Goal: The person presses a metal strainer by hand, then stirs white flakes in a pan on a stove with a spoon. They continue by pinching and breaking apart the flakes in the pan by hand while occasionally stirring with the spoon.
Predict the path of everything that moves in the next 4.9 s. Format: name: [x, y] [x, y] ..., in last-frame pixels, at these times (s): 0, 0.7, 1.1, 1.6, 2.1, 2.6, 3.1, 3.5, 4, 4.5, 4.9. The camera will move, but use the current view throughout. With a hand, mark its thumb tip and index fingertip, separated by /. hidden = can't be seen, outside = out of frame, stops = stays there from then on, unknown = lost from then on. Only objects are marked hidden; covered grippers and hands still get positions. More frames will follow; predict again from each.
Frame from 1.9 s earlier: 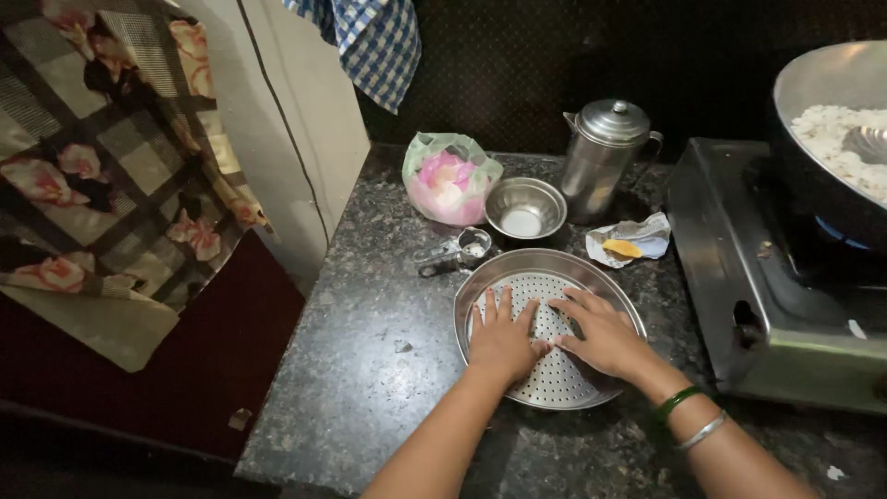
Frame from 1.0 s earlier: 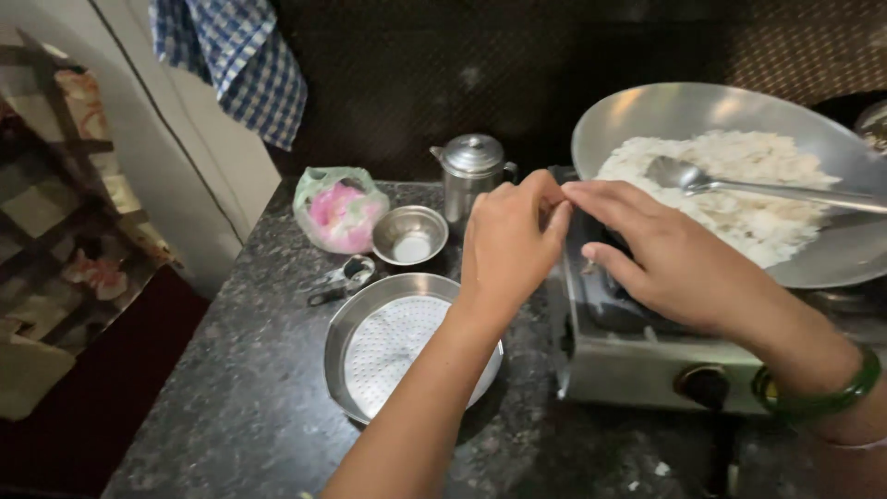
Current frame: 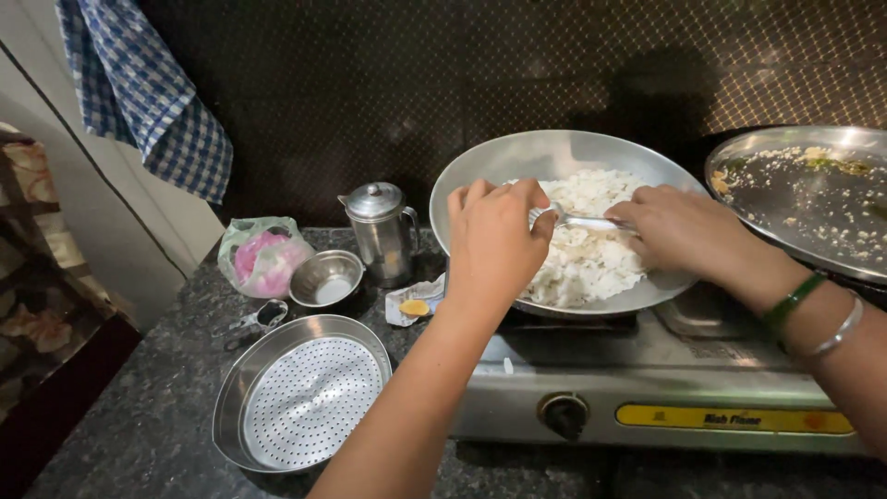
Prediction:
long-handled steel spoon: [599, 223] [603, 208] [642, 188] [669, 236] [614, 217] [621, 283] [626, 206] [631, 166] [570, 232] [647, 177] [641, 256]
left hand: [549, 217]/[539, 207] [535, 207]/[522, 202] [529, 207]/[518, 204] [536, 208]/[526, 206] [527, 205]/[520, 203] [517, 198]/[508, 195] [522, 201]/[513, 200] [515, 198]/[506, 198] stops
right hand: [629, 241]/[609, 219] [666, 219]/[640, 203] [700, 200]/[678, 179] [677, 244]/[672, 225] [654, 219]/[655, 236] [673, 271]/[646, 270] [708, 206]/[663, 192] [681, 167]/[650, 152] [615, 200]/[586, 204] [700, 184]/[671, 162] [660, 244]/[653, 249]

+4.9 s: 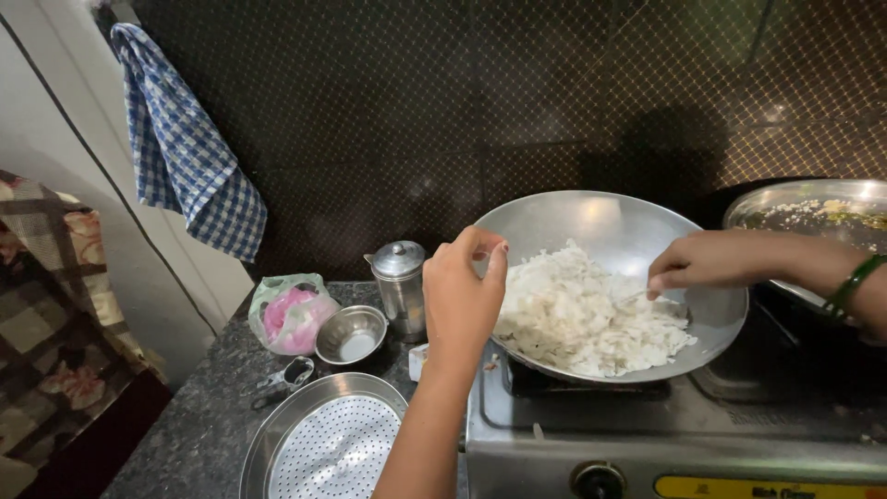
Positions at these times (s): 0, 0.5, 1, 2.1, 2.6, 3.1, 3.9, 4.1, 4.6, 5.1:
long-handled steel spoon: [643, 292] [630, 253] [710, 256] [675, 206] [567, 239] [642, 205] [632, 230] [582, 246] [629, 320] [628, 238]
right hand: [658, 285]/[652, 289] [676, 243]/[677, 252] [759, 239]/[749, 246] [739, 210]/[708, 202] [592, 232]/[579, 233] [674, 198]/[665, 200] [656, 228]/[665, 244] [619, 249]/[599, 249] [661, 305]/[643, 310] [689, 230]/[673, 230]

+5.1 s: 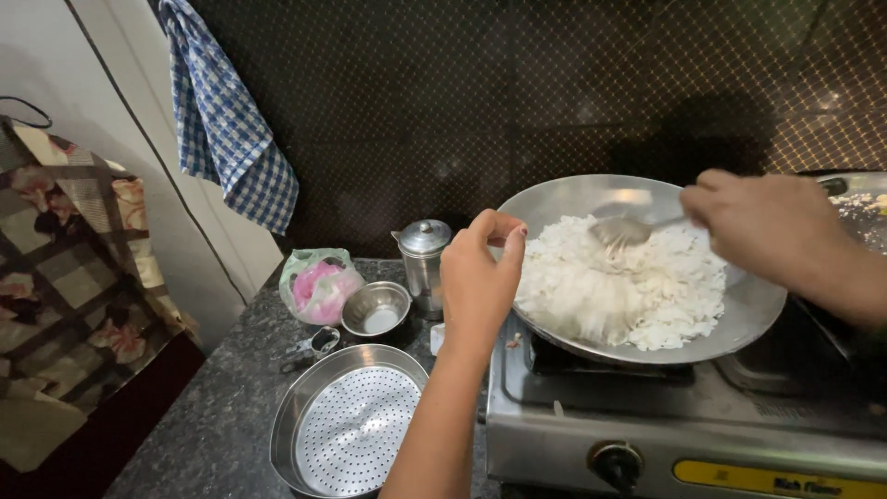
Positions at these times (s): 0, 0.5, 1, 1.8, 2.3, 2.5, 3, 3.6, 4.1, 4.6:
long-handled steel spoon: [658, 226] [620, 204] [649, 227] [673, 202] [724, 258] [680, 277] [633, 241] [691, 293] [676, 211] [618, 222]
right hand: [725, 220]/[708, 220] [650, 198]/[633, 196] [675, 217]/[658, 215] [715, 197]/[704, 189] [723, 279]/[715, 273] [677, 285]/[691, 293] [657, 240]/[653, 255] [713, 284]/[711, 275] [732, 214]/[721, 207] [624, 224]/[616, 220]

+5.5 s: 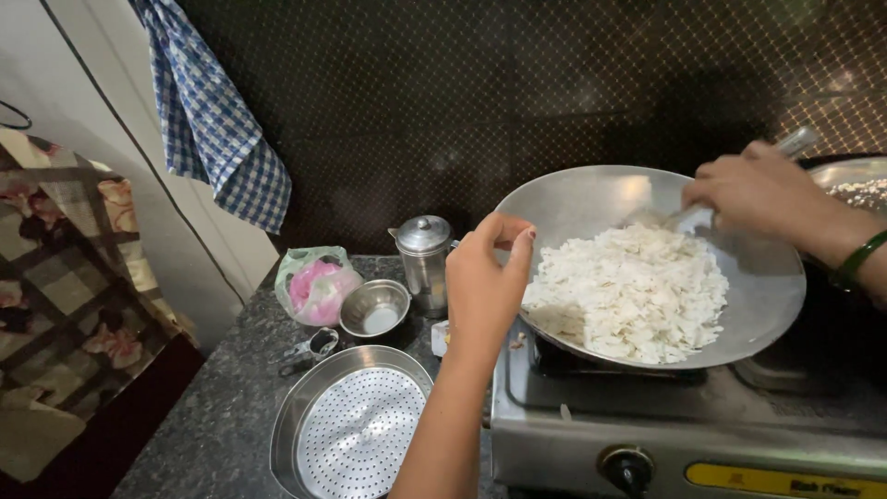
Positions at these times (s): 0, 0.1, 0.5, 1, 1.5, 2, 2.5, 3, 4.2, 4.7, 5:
long-handled steel spoon: [685, 212] [701, 237] [646, 260] [630, 299] [695, 299] [692, 197] [611, 222] [689, 184] [656, 259] [681, 243] [656, 270]
left hand: [528, 236]/[523, 234] [528, 235]/[523, 236] [531, 239]/[526, 238] [528, 232]/[525, 229] [533, 236]/[528, 234] [534, 234]/[529, 233] [528, 237]/[523, 237] [531, 238]/[526, 237] [534, 247]/[528, 243] [535, 254]/[530, 252] [532, 265]/[529, 261]
right hand: [705, 220]/[691, 204] [712, 248]/[684, 239] [660, 258]/[668, 261] [632, 294]/[628, 306] [713, 302]/[713, 290] [744, 206]/[724, 190] [622, 229]/[600, 227] [720, 191]/[704, 177] [669, 255]/[687, 256] [700, 242]/[718, 246] [697, 287]/[680, 265]

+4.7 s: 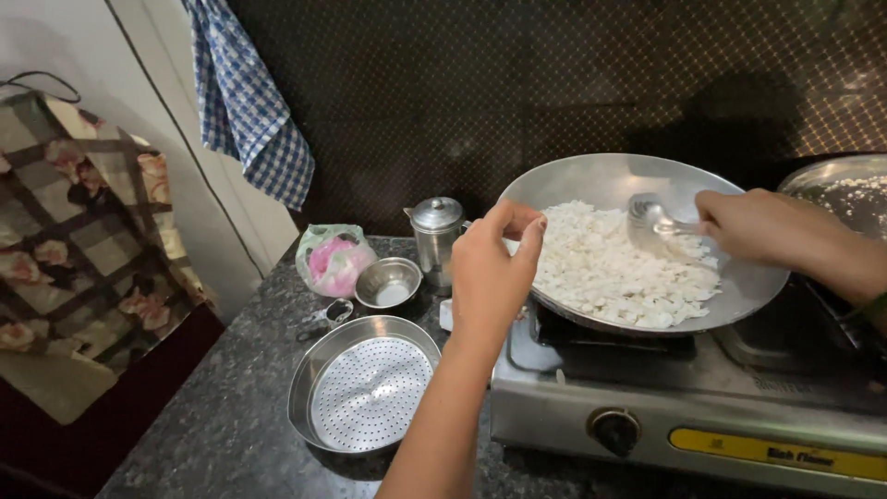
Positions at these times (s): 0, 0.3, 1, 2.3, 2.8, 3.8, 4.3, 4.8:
long-handled steel spoon: [682, 227] [656, 255] hidden hidden hidden hidden hidden hidden
left hand: [539, 225]/[535, 224] [536, 234]/[533, 232] [471, 240]/[469, 237] [441, 426]/[424, 353] [452, 433]/[434, 354] [454, 433]/[436, 353] [444, 443]/[440, 354] [456, 434]/[440, 347]
right hand: [700, 226]/[717, 231] [695, 270]/[680, 249] [559, 254]/[570, 221] [455, 434]/[437, 361] [465, 443]/[447, 364] [461, 448]/[453, 361] [461, 454]/[456, 363] [464, 450]/[450, 358]

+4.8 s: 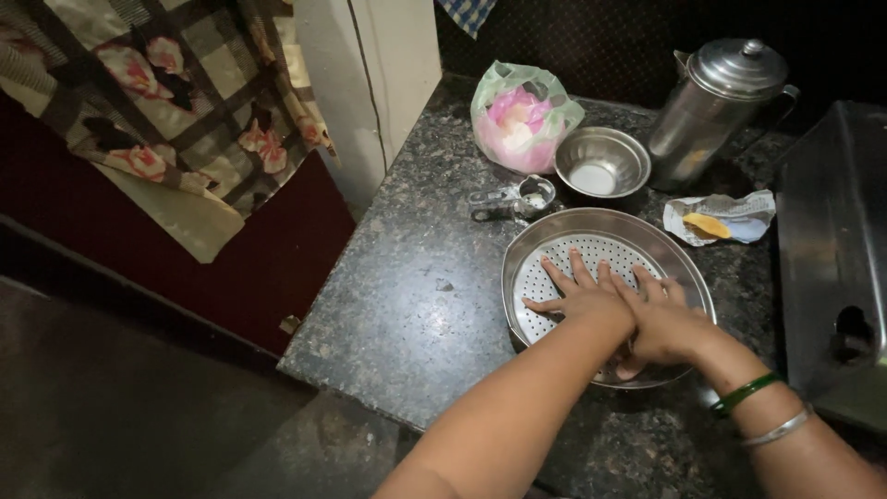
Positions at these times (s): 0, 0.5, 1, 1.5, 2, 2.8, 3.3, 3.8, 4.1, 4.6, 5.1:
left hand: [623, 364]/[604, 260] [628, 362]/[610, 256] [624, 349]/[606, 249] [633, 356]/[610, 250] [634, 337]/[608, 251] [680, 97]/[667, 38] [687, 84]/[677, 22] [685, 99]/[676, 39] [680, 116]/[673, 58] [683, 192]/[670, 150] [651, 274]/[638, 251]
right hand: [625, 381]/[614, 275] [643, 383]/[619, 274] [638, 371]/[619, 266] [634, 368]/[621, 269] [625, 359]/[619, 270] [642, 133]/[649, 63] [653, 119]/[660, 49] [652, 130]/[656, 64] [650, 145]/[645, 84] [661, 214]/[653, 170] [638, 292]/[629, 268]

